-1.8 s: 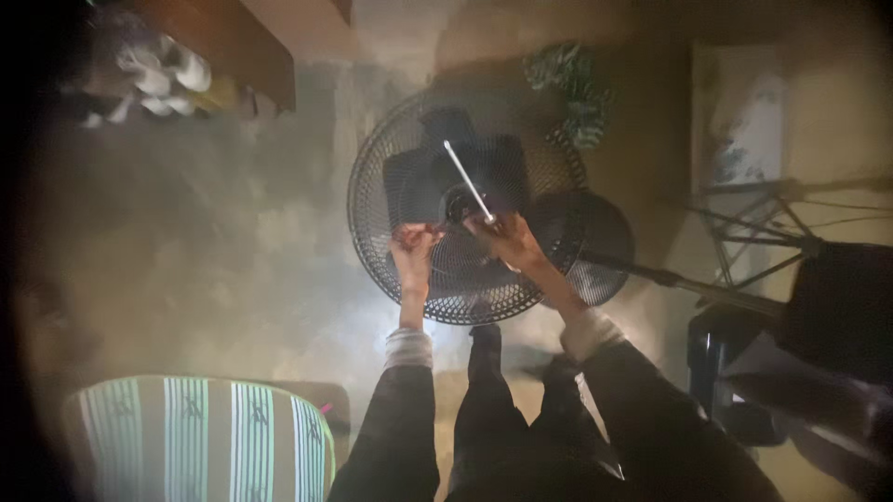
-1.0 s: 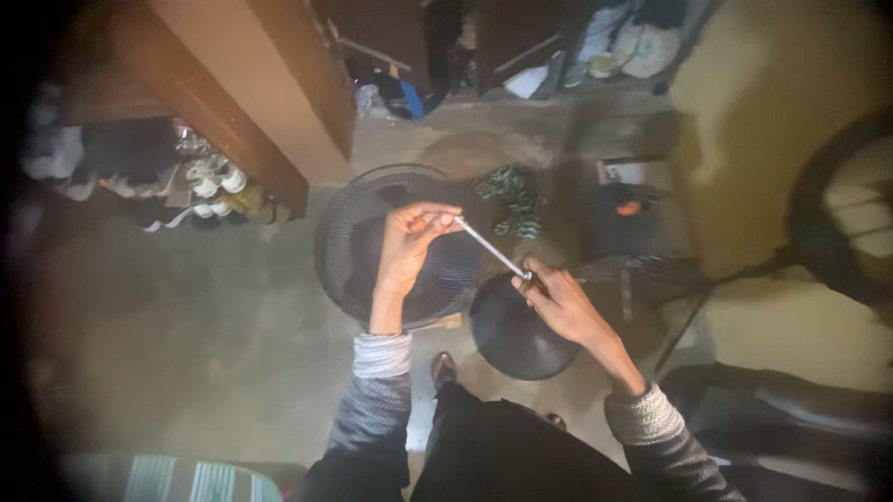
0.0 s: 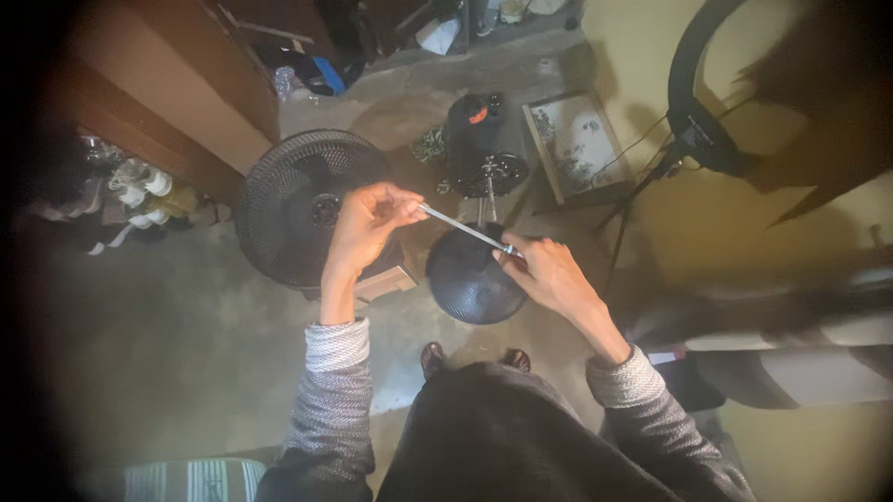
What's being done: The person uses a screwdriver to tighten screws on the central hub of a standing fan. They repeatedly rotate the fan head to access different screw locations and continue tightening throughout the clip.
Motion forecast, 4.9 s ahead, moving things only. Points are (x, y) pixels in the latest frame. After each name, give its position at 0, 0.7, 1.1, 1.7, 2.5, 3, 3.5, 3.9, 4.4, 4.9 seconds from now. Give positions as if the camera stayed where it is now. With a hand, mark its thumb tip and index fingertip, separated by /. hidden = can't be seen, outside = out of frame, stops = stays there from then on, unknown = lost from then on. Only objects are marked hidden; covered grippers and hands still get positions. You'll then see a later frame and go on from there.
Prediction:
screwdriver with red, white and black handle: (504, 248) (464, 256) (470, 244) (498, 244) (496, 237) stops
left hand: (414, 206)/(415, 204) (403, 192)/(411, 194) (445, 169)/(455, 170) (478, 179)/(487, 182) (478, 176)/(487, 172) (479, 174)/(485, 167) (488, 175)/(493, 169) (482, 177)/(489, 171) (487, 177)/(484, 170) (489, 173)/(485, 170)
right hand: (499, 260)/(502, 245) (458, 268)/(471, 260) (462, 256)/(473, 257) (491, 251)/(499, 258) (490, 238)/(496, 247) (497, 233)/(492, 243) (514, 231)/(497, 246) (505, 239)/(502, 241) (508, 242)/(493, 243) (514, 240)/(494, 246)

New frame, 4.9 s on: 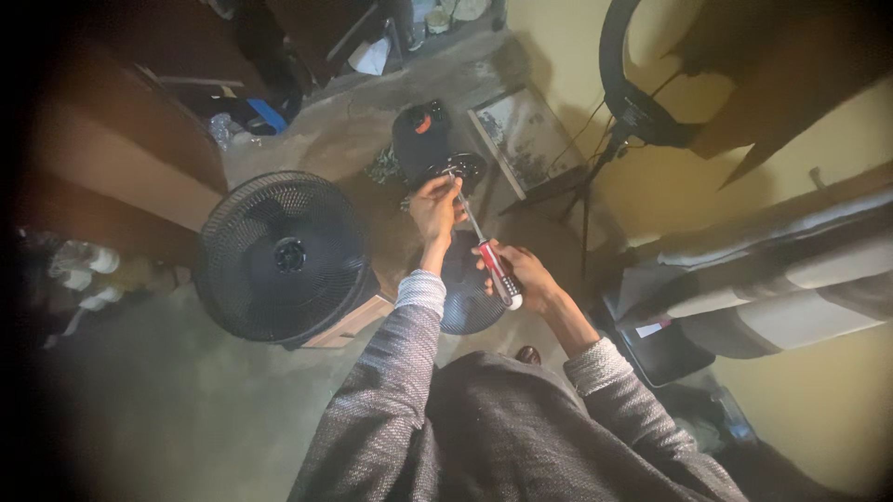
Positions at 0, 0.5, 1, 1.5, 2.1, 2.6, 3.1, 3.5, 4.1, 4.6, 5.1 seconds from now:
screwdriver with red, white and black handle: (481, 241) (484, 247) (491, 251) (522, 177) (494, 170) (494, 175) (501, 174) (502, 174) (502, 176) (526, 199) (515, 236)
black fan motor head with orange knob: (433, 146) (433, 146) (433, 146) (433, 146) (437, 155) (438, 161) (444, 158) stops
left hand: (458, 182)/(453, 180) (453, 191)/(451, 187) (442, 195)/(444, 192) (453, 213)/(456, 211) (410, 198)/(410, 199) (406, 202)/(406, 200) (416, 200)/(414, 200) (418, 198)/(417, 196) (417, 200)/(416, 198) (415, 194)/(414, 189) (438, 198)/(442, 190)
right hand: (497, 243)/(479, 253) (496, 252)/(484, 260) (498, 257)/(497, 263) (515, 204)/(510, 189) (474, 188)/(485, 186) (478, 189)/(490, 193) (484, 184)/(498, 192) (485, 183)/(499, 190) (485, 186)/(497, 186) (533, 215)/(522, 205) (517, 251)/(514, 237)

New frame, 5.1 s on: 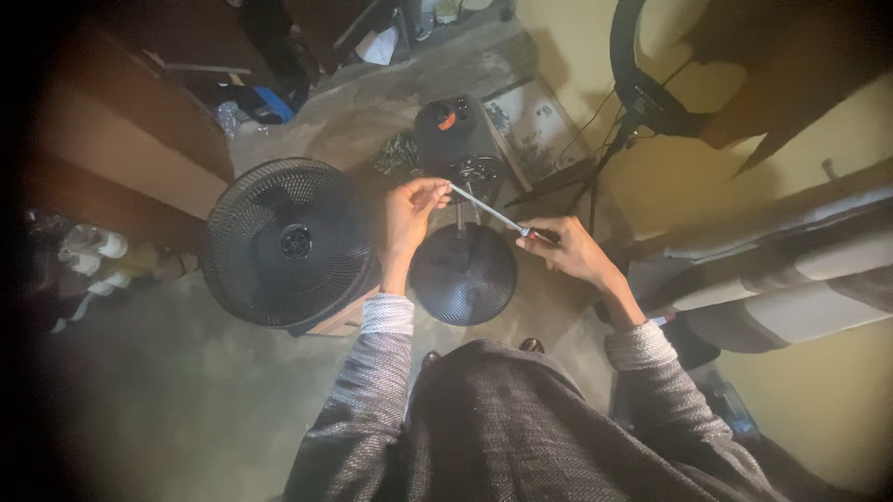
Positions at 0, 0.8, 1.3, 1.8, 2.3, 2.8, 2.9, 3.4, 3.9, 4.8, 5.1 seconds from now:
screwdriver with red, white and black handle: (519, 229) (516, 241) (494, 257) (479, 256) (471, 243) (463, 237) (463, 235) (468, 235) (468, 245) (476, 259) (476, 256)
left hand: (443, 189)/(447, 182) (438, 224)/(437, 218) (428, 216)/(433, 212) (444, 201)/(452, 199) (444, 189)/(451, 186) (437, 185)/(440, 185) (426, 179)/(426, 182) (436, 176)/(418, 176) (435, 195)/(441, 194) (429, 208)/(437, 211) (437, 206)/(445, 206)
right hand: (520, 244)/(518, 230) (526, 255)/(517, 238) (498, 270)/(487, 256) (483, 267)/(475, 258) (469, 249)/(465, 252) (469, 240)/(455, 242) (468, 239)/(454, 243) (472, 237)/(457, 242) (474, 252)/(459, 251) (481, 265)/(473, 264) (479, 259)/(466, 264)

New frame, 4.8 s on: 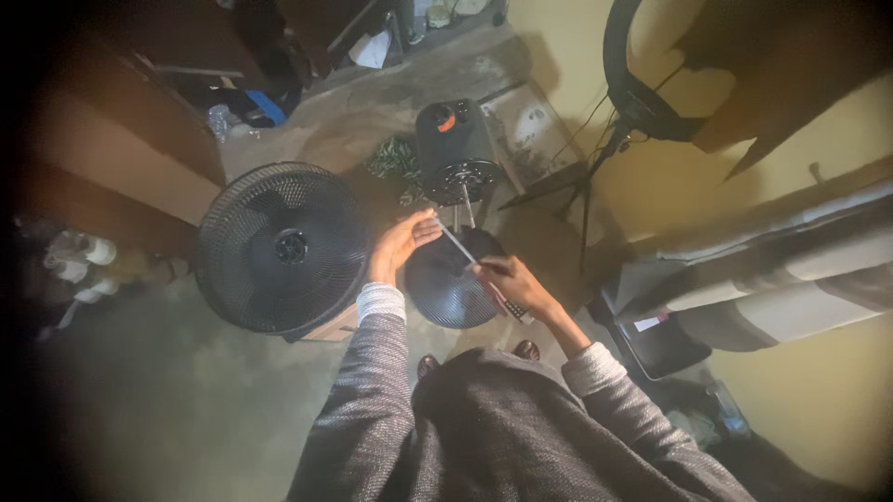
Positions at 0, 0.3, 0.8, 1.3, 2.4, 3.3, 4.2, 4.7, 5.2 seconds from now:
screwdriver with red, white and black handle: (474, 264) (474, 261) (476, 255) (476, 252) (470, 244) (465, 240) (454, 247) stops
left hand: (426, 212)/(434, 215) (433, 211)/(441, 211) (427, 188)/(418, 193) (441, 180)/(434, 161) (438, 172)/(440, 145) (438, 187)/(420, 185) (442, 198)/(447, 200) (442, 198)/(446, 193) (443, 196)/(442, 189)
right hand: (479, 270)/(471, 269) (477, 264)/(464, 269) (480, 261)/(466, 262) (481, 260)/(467, 258) (482, 245)/(468, 258) (481, 252)/(465, 260) (465, 257)/(447, 269) (464, 258)/(454, 269) (472, 255)/(449, 270)

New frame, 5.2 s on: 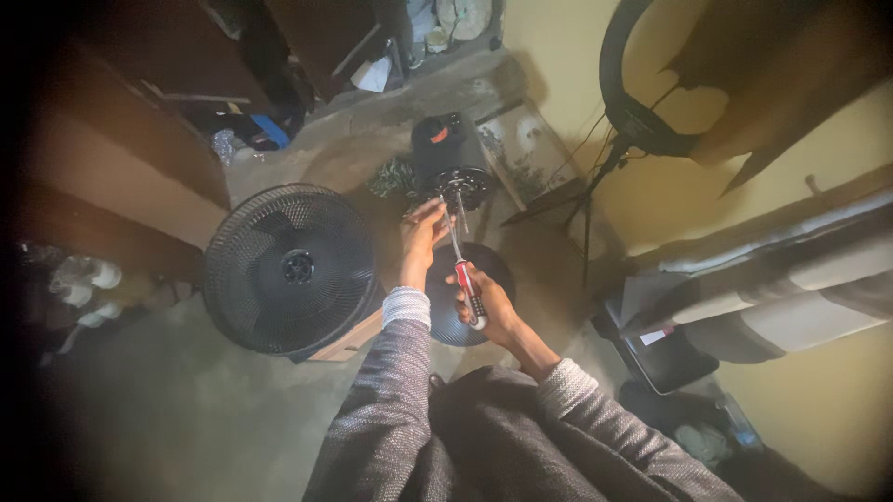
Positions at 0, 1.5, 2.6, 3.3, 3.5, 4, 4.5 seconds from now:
screwdriver with red, white and black handle: (459, 259) (481, 270) (489, 278) (489, 270) (486, 266) (482, 262) (480, 257)
left hand: (443, 209)/(442, 202) (436, 211)/(438, 211) (435, 222)/(444, 222) (467, 203)/(466, 211) (465, 201)/(461, 208) (463, 197)/(462, 201) (456, 196)/(459, 195)
right hand: (473, 266)/(450, 282) (488, 275)/(487, 294) (492, 283)/(497, 300) (492, 277)/(488, 297) (489, 272)/(486, 294) (488, 268)/(484, 291) (487, 262)/(480, 284)

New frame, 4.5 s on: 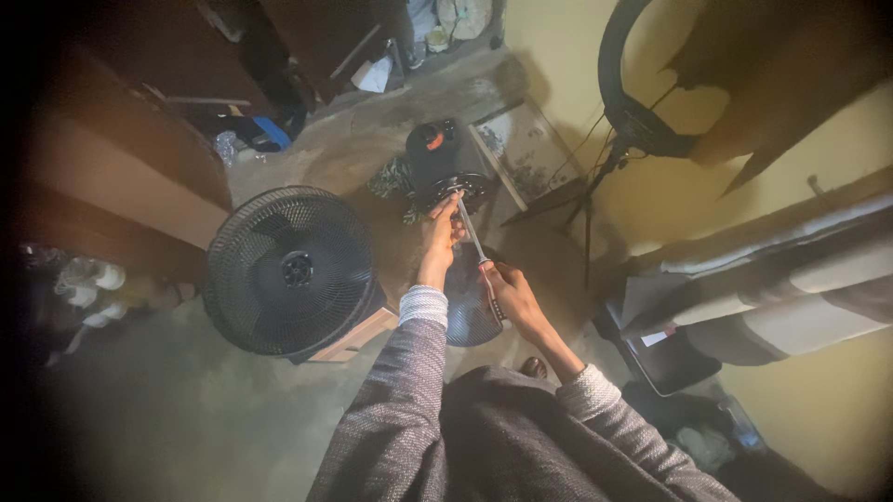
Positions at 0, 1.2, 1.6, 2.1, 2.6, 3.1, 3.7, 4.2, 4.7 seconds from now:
left hand: (457, 197)/(460, 195) (461, 215)/(436, 201) (457, 217)/(431, 199) (460, 217)/(433, 200) (461, 218)/(433, 201) (463, 216)/(434, 205) (464, 210)/(471, 209) (462, 208)/(469, 215) (458, 209)/(463, 214)
right hand: (488, 262)/(481, 284) (488, 263)/(477, 279) (490, 262)/(477, 280) (488, 264)/(476, 280) (488, 264)/(476, 279) (488, 259)/(466, 270) (482, 265)/(475, 268) (482, 262)/(474, 272) (485, 265)/(467, 276)

